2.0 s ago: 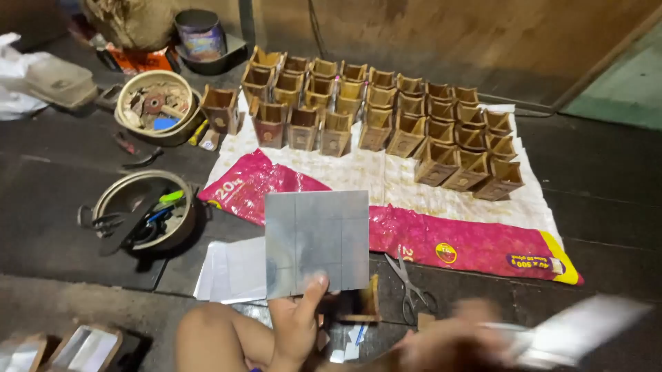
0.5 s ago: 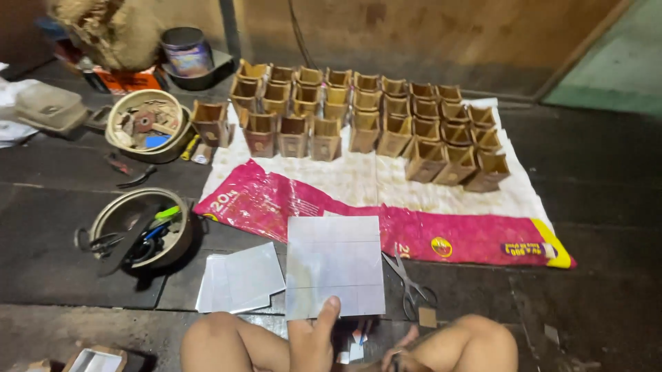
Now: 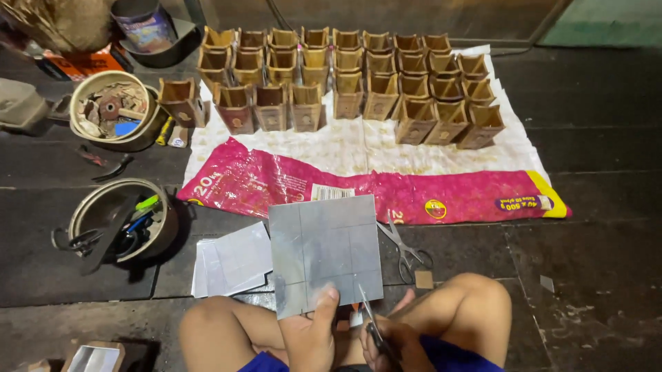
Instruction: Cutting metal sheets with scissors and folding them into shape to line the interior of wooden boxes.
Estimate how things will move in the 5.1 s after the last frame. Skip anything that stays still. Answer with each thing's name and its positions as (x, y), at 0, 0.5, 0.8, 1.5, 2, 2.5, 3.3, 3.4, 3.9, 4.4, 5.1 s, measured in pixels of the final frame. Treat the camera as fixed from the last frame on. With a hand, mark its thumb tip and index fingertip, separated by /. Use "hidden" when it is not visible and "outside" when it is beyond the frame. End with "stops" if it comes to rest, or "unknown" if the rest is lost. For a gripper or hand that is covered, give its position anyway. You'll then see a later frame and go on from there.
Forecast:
scored metal sheet: (326, 254) (333, 257) (333, 255) (330, 251) (335, 258) (336, 256) (333, 251) (330, 252) (317, 235) (345, 244) (345, 242)
black-handled scissors: (372, 325) (376, 324) (376, 321) (374, 320) (377, 322) (378, 319) (379, 318) (377, 319) (358, 338) (361, 324) (364, 323)
left hand: (330, 296)/(317, 272) (340, 299)/(330, 282) (340, 298)/(329, 277) (339, 294)/(323, 271) (345, 297)/(330, 278) (347, 298)/(342, 290) (344, 293)/(329, 271) (344, 296)/(332, 278) (310, 281)/(305, 272) (331, 293)/(329, 277) (334, 292)/(331, 283)
right hand: (370, 338)/(374, 350) (384, 357)/(375, 357) (383, 357)/(375, 358) (368, 355)/(371, 352) (373, 356)/(375, 355) (373, 348)/(374, 351) (370, 339)/(381, 347) (368, 340)/(377, 347) (362, 360)/(365, 368) (358, 341)/(366, 353) (362, 341)/(370, 355)

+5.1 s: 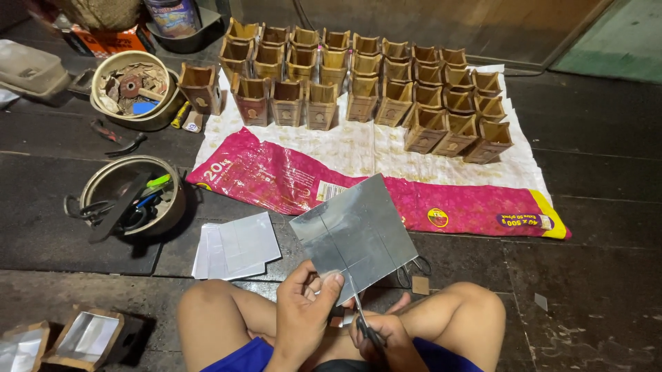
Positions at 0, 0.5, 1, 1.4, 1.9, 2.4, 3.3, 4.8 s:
scored metal sheet: (354, 237) (358, 238) (360, 236) (357, 232) (348, 241) (317, 236) (335, 250) (339, 253)
left hand: (339, 284)/(337, 275) (344, 286)/(339, 280) (347, 286)/(339, 282) (345, 283)/(342, 272) (327, 272)/(332, 267) (324, 275)/(273, 238) (336, 290)/(278, 239) (344, 292)/(285, 244)
right hand: (360, 336)/(367, 350) (363, 333)/(372, 346) (367, 329)/(373, 342) (365, 328)/(367, 337) (353, 346)/(361, 350) (368, 355)/(374, 360) (364, 349)/(368, 355) (384, 331)/(389, 336)

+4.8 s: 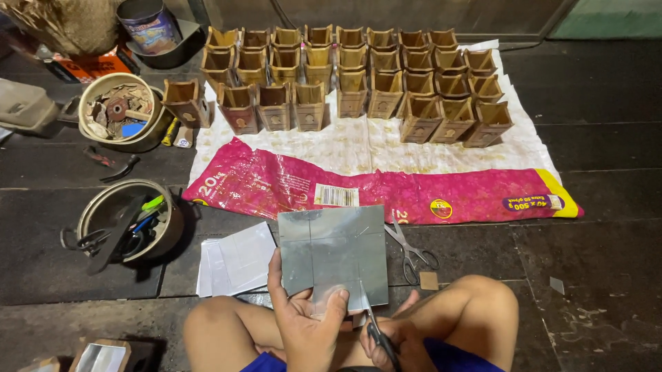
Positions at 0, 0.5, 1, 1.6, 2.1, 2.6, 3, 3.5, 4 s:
scored metal sheet: (333, 257) (335, 257) (298, 252) (346, 253) (352, 251) (338, 237) (355, 249) stops
black-handled scissors: (373, 323) (372, 324) (360, 341) (354, 333) (358, 332) (362, 332) (366, 325) (363, 322) (365, 327)
left hand: (340, 298)/(277, 253) (342, 297)/(280, 252) (311, 295)/(260, 266) (302, 274)/(303, 269) (321, 289)/(311, 259) (310, 281)/(292, 258) (333, 297)/(308, 259) stops
right hand: (381, 337)/(388, 340) (360, 359)/(367, 360) (387, 359)/(382, 357) (358, 363)/(360, 366) (355, 358)/(362, 362) (359, 359)/(370, 365) (367, 342)/(368, 357) (363, 343)/(363, 353) (363, 350)/(368, 358)

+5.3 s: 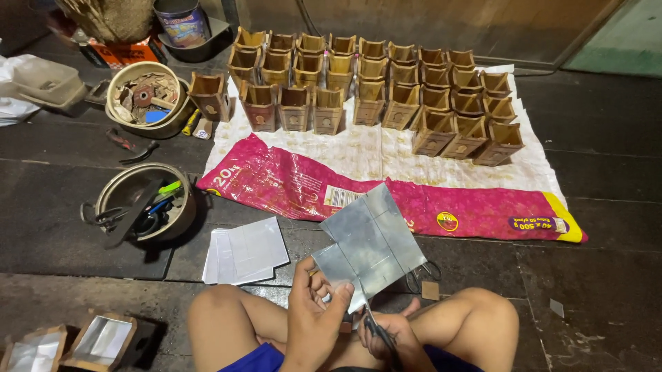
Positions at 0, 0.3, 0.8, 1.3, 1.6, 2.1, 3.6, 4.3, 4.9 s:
scored metal sheet: (369, 245) (367, 243) (361, 243) (342, 244) (380, 281) (377, 277) (341, 247) stops
black-handled scissors: (370, 319) (370, 319) (370, 324) (385, 316) (431, 303) (425, 294) (373, 316) (375, 319) (378, 325)
left hand: (348, 293)/(328, 257) (346, 293)/(326, 256) (343, 295)/(317, 259) (319, 280)/(317, 264) (350, 309)/(346, 272) (352, 309)/(351, 308) (348, 286)/(345, 281) stops
right hand: (369, 330)/(379, 348) (369, 331)/(376, 348) (365, 337)/(369, 346) (391, 335)/(383, 347) (403, 311)/(399, 285) (399, 306)/(388, 278) (370, 329)/(368, 338) (368, 336)/(370, 343) (369, 351)/(376, 349)

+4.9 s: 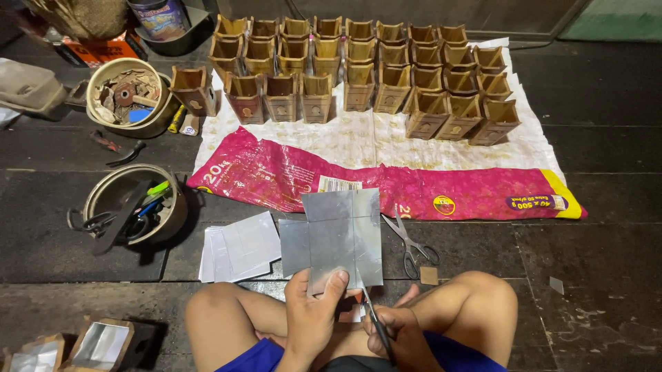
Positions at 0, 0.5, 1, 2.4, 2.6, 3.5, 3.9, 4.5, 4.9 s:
scored metal sheet: (333, 241) (339, 241) (337, 240) (333, 232) (363, 245) (359, 242) (359, 242) (365, 244) (368, 242)
left hand: (342, 277)/(340, 274) (348, 280)/(348, 279) (347, 280)/(345, 279) (316, 275)/(276, 236) (334, 282)/(299, 240) (337, 280)/(331, 272) (338, 280)/(333, 270) (342, 282)/(336, 270) (347, 282)/(340, 270)
right hand: (365, 342)/(373, 339) (370, 328)/(374, 333) (368, 332)/(375, 335) (373, 344)/(373, 350) (363, 352)/(370, 351) (356, 334)/(360, 340) (361, 337)/(366, 342) (363, 338)/(374, 344) (367, 333)/(375, 341)

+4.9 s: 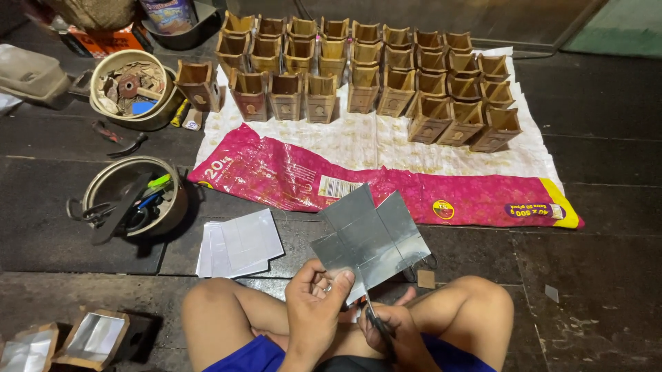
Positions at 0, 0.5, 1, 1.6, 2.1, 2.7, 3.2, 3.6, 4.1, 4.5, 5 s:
scored metal sheet: (370, 242) (371, 241) (371, 239) (333, 226) (342, 237) (346, 235) (340, 233) stops
left hand: (348, 280)/(342, 269) (348, 279)/(343, 268) (348, 280)/(343, 268) (317, 260)/(318, 249) (341, 273)/(327, 245) (337, 267)/(339, 261) (341, 267)/(333, 262) stops
right hand: (366, 332)/(373, 340) (367, 333)/(367, 337) (368, 329)/(372, 340) (376, 332)/(376, 344) (374, 318)/(383, 333) (371, 318)/(371, 330) (370, 317)/(364, 319) (368, 319)/(367, 328) (368, 316)/(368, 326) (367, 319)/(370, 327) (376, 315)/(372, 332)

